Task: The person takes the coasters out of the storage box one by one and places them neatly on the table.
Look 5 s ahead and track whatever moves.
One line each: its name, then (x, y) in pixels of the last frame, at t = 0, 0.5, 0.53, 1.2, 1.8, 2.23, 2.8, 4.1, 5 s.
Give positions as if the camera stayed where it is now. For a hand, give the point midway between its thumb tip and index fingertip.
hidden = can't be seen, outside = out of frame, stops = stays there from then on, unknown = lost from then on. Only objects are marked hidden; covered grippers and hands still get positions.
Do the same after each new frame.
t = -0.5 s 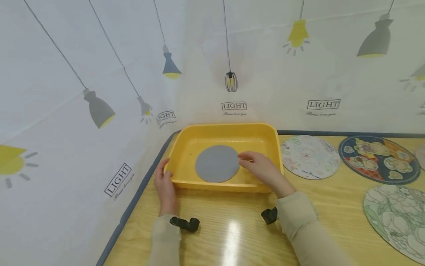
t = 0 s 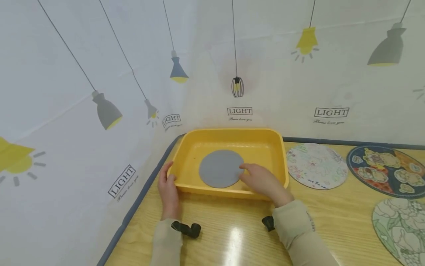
gray round coaster: (222, 168) (221, 167) (222, 167) (220, 167) (221, 171) (217, 170) (217, 171) (206, 170) (203, 170)
right hand: (239, 168) (235, 178) (235, 179) (232, 178) (232, 182) (229, 177) (227, 177) (217, 170) (210, 170)

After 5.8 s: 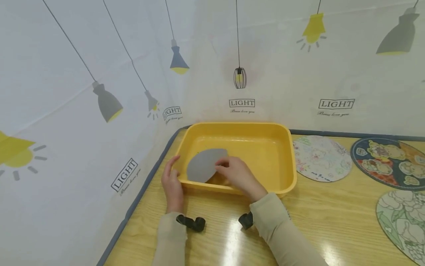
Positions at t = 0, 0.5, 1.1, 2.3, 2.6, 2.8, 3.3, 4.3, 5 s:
gray round coaster: (205, 165) (207, 166) (206, 165) (209, 163) (212, 163) (211, 163) (209, 159) (220, 159) (234, 165)
right hand: (215, 163) (216, 168) (212, 169) (218, 162) (227, 152) (223, 155) (223, 152) (241, 156) (257, 162)

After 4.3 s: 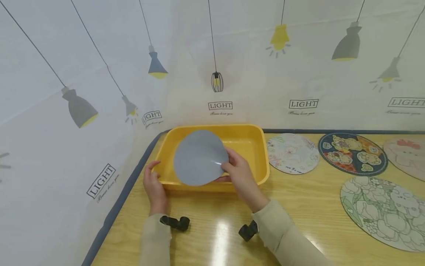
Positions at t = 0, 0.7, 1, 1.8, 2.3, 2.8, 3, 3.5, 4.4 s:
gray round coaster: (201, 158) (214, 163) (229, 166) (263, 176) (284, 179) (304, 187) (311, 187) (313, 198) (310, 201)
right hand: (220, 154) (235, 159) (250, 161) (283, 170) (302, 167) (319, 168) (326, 169) (324, 177) (323, 183)

